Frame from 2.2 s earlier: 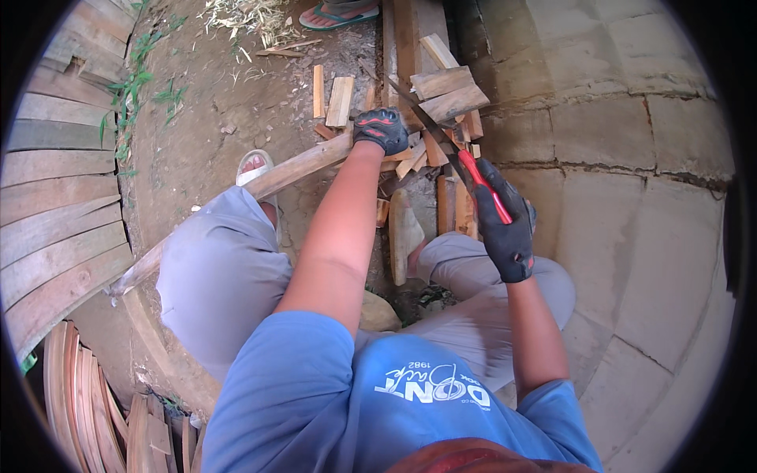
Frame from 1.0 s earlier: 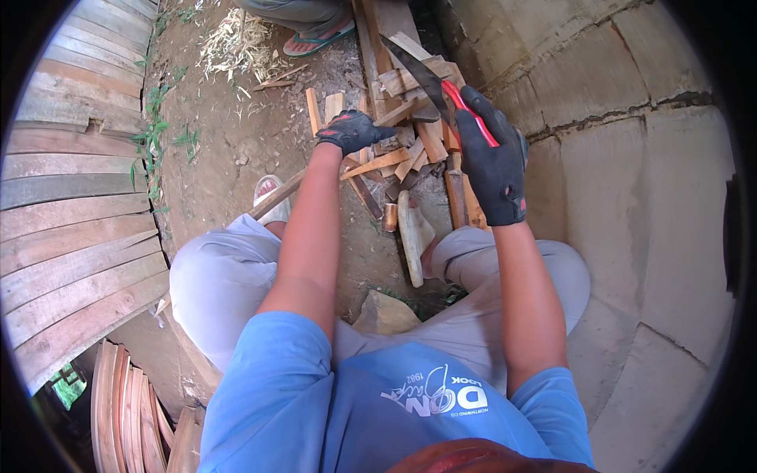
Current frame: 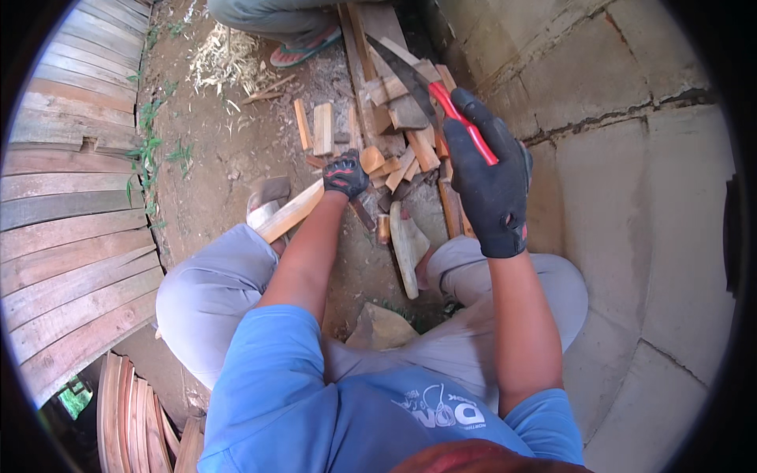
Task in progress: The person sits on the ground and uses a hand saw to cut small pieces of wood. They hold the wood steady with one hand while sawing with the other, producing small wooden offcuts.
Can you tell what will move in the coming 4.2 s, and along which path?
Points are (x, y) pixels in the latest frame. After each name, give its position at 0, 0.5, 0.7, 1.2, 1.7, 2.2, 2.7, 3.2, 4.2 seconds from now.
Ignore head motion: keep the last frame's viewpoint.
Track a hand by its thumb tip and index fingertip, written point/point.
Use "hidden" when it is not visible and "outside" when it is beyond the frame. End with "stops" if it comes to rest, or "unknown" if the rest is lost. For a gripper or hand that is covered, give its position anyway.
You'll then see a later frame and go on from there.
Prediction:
red-handled hand saw: (435, 92) (445, 80) (472, 76) (516, 64) (515, 62) (533, 61) (559, 61) (571, 87) (563, 87)
long wooden plank: (296, 208) (288, 215) (284, 212) (270, 206) (282, 199) (293, 184) (305, 175) (291, 194) (294, 194)
left hand: (361, 169)/(354, 159) (367, 176)/(356, 157) (369, 175)/(350, 149) (339, 139)/(336, 132) (396, 111)/(350, 107) (426, 86)/(408, 64) (397, 113)/(375, 84) (391, 134)/(369, 105) (399, 132)/(374, 103)
right hand: (453, 126)/(458, 102) (461, 120)/(470, 92) (484, 110)/(492, 85) (512, 90)/(524, 66) (509, 85)/(520, 64) (528, 90)/(540, 70) (547, 88)/(560, 68) (572, 81)/(574, 73) (565, 81)/(568, 67)

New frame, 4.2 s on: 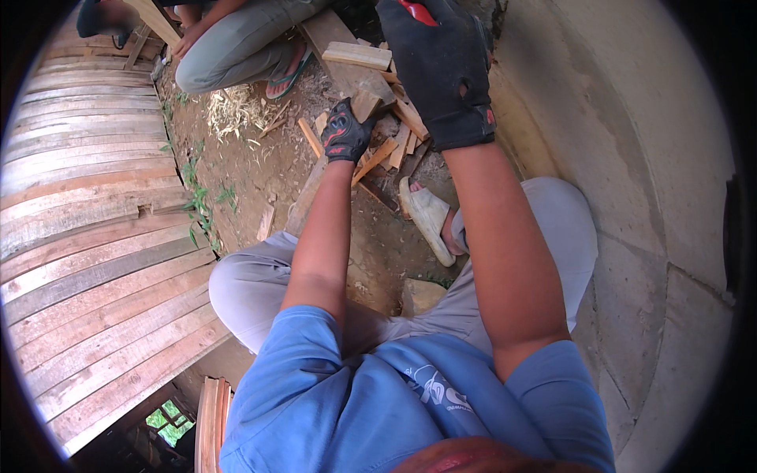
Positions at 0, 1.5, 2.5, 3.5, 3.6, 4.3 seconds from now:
red-handled hand saw: (409, 7) (410, 0) (435, 19) (345, 38) (331, 47) (335, 128)
long wooden plank: (307, 199) (309, 164) (308, 182) (300, 201) (300, 202) (314, 202)
left hand: (377, 116)/(348, 101) (373, 96)/(345, 84) (378, 96)/(348, 81) (359, 148)/(320, 127) (359, 144)/(322, 124) (364, 122)/(349, 120)
right hand: (395, 3)/outside (401, 4)/outside outside (360, 48)/(362, 16) (354, 68)/(354, 34) (359, 147)/(354, 123)

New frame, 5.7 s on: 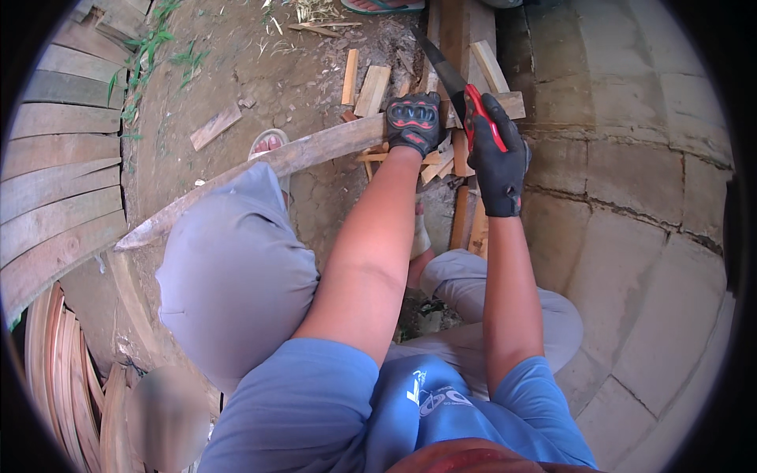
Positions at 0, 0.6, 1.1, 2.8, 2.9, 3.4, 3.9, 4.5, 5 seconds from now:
red-handled hand saw: (470, 95) (475, 113) (495, 149) (565, 263) (598, 246) (580, 138) (571, 139) (512, 149) (509, 155)
long wooden plank: (307, 150) (313, 149) (316, 149) (307, 143) (310, 142) (322, 141) (330, 140) (314, 143) (318, 140)
short sawn-off plank piece: hidden hidden hidden (496, 114) (496, 114) (489, 104) (502, 139) stops
left hand: (437, 119)/(431, 109) (437, 121)/(429, 105) (439, 124)/(429, 107) (439, 124)/(426, 100) (440, 124)/(428, 101) (483, 123)/(465, 84) (442, 117)/(433, 83) (430, 119)/(423, 104) (427, 118)/(421, 102)
right hand: (481, 120)/(488, 100) (488, 141)/(490, 119) (508, 185)/(511, 161) (567, 308)/(582, 284) (593, 297)/(606, 274) (589, 170)/(591, 155) (570, 179)/(583, 155) (528, 188)/(533, 165) (522, 200)/(528, 172)

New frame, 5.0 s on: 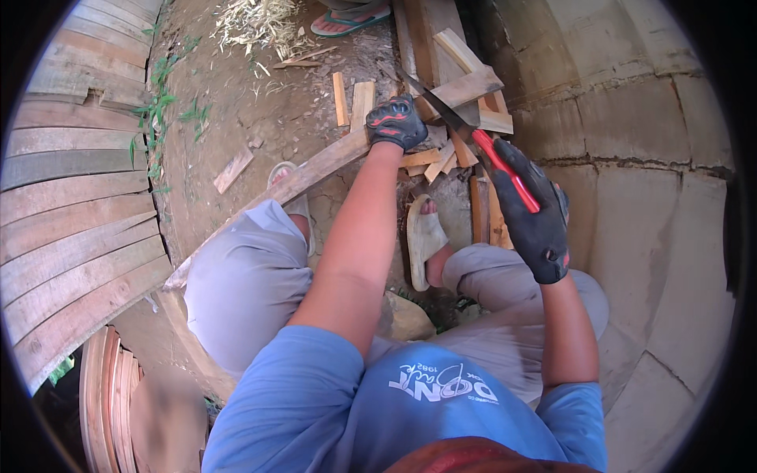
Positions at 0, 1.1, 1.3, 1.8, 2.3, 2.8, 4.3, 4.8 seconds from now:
red-handled hand saw: (475, 137) (489, 148) (506, 182) (447, 104) (450, 119) (487, 171) (456, 113) (502, 187)
left hand: (413, 120)/(405, 106) (409, 114)/(400, 102) (415, 116)/(405, 103) (416, 117)/(401, 105) (414, 114)/(397, 102) (409, 118)/(397, 101) (424, 120)/(414, 105) (431, 130)/(421, 119)
right hand: (499, 179)/(501, 148) (515, 189)/(513, 165) (527, 229)/(529, 199) (460, 133)/(459, 109) (458, 156)/(456, 130) (498, 217)/(501, 184) (475, 137)/(476, 113) (520, 231)/(523, 205)

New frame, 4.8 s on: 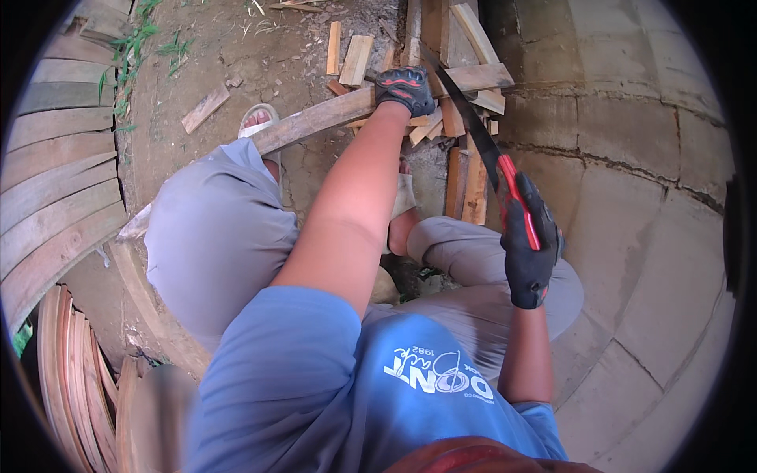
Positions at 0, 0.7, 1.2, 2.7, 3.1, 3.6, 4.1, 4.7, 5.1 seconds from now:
red-handled hand saw: (502, 161) (496, 146) (462, 88) (530, 217) (452, 56) (525, 197) (470, 77) (483, 92) (464, 67)
left hand: (427, 95)/(418, 83) (429, 97)/(421, 82) (429, 97)/(418, 82) (424, 97)/(422, 88) (425, 94)/(419, 88) (417, 102)/(418, 100) stops
right hand: (514, 206)/(519, 182) (510, 187)/(517, 164) (478, 115)/(481, 95) (538, 255)/(546, 230) (464, 85)/(471, 66) (533, 241)/(545, 214) (485, 112)/(489, 91) (498, 129)/(503, 107) (479, 96)/(480, 77)

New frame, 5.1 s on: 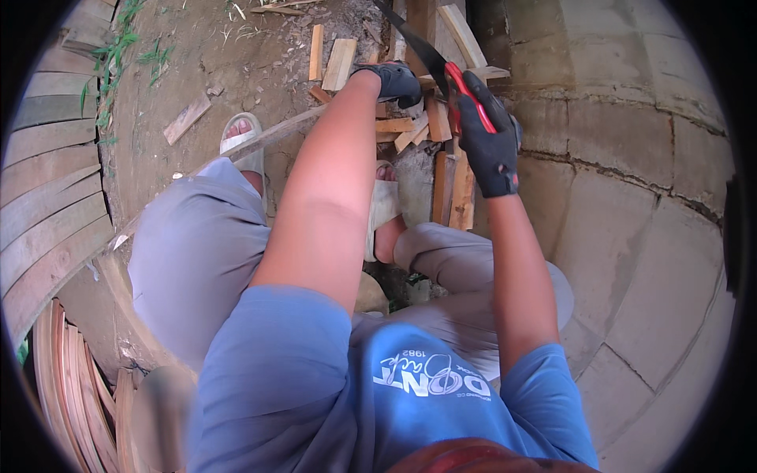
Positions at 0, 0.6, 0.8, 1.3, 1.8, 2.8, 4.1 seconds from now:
red-handled hand saw: (450, 71) (471, 106) (477, 98) (519, 198) (491, 131) (487, 145) (476, 137)
right hand: (466, 102)/(467, 81) (490, 150)/(496, 125) (500, 131)/(501, 112) (533, 244)/(539, 215) (512, 178)/(516, 153) (505, 192)/(506, 164) (493, 178)/(497, 153)

